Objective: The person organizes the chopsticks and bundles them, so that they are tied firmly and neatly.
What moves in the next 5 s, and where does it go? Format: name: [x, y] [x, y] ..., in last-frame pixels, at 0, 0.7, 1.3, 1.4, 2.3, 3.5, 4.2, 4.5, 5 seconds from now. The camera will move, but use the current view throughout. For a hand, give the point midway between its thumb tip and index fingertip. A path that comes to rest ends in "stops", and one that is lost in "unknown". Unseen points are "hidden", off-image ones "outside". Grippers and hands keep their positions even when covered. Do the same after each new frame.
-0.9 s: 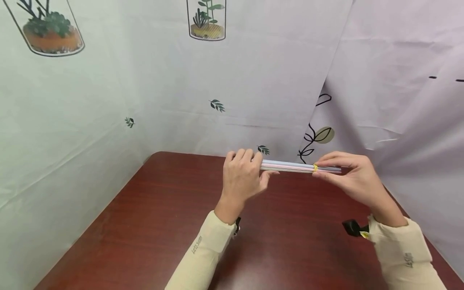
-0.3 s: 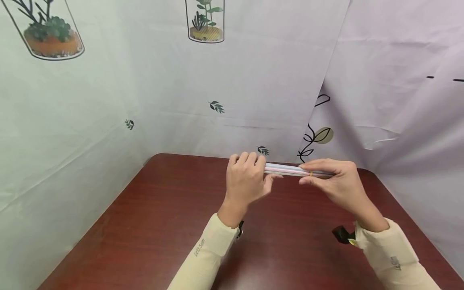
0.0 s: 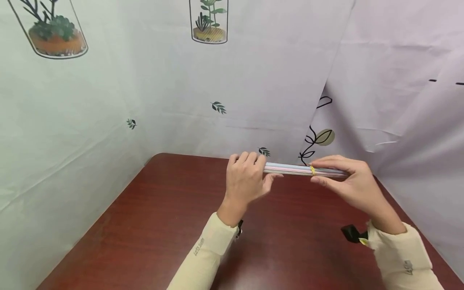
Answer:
left hand: [268, 171] [269, 168] [272, 170] [272, 170] [268, 169] [269, 172] [270, 172] [269, 169] [273, 161]
right hand: [312, 176] [305, 175] [295, 177] [292, 177] [298, 174] [288, 177] [293, 167] [296, 164] [304, 162]

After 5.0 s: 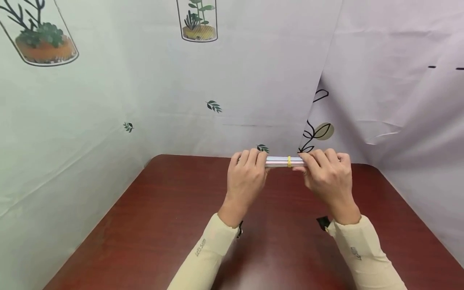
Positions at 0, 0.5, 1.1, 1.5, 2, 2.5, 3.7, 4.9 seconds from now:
bundle of pastel chopsticks with yellow band: [288, 162] [291, 160] [291, 161] [290, 168] [290, 172] [292, 172] [280, 178] [272, 191]
left hand: [266, 159] [263, 155] [264, 155] [265, 170] [260, 173] [262, 173] [255, 182] [249, 194]
right hand: [297, 159] [301, 158] [304, 162] [304, 173] [313, 179] [317, 174] [300, 181] [293, 194]

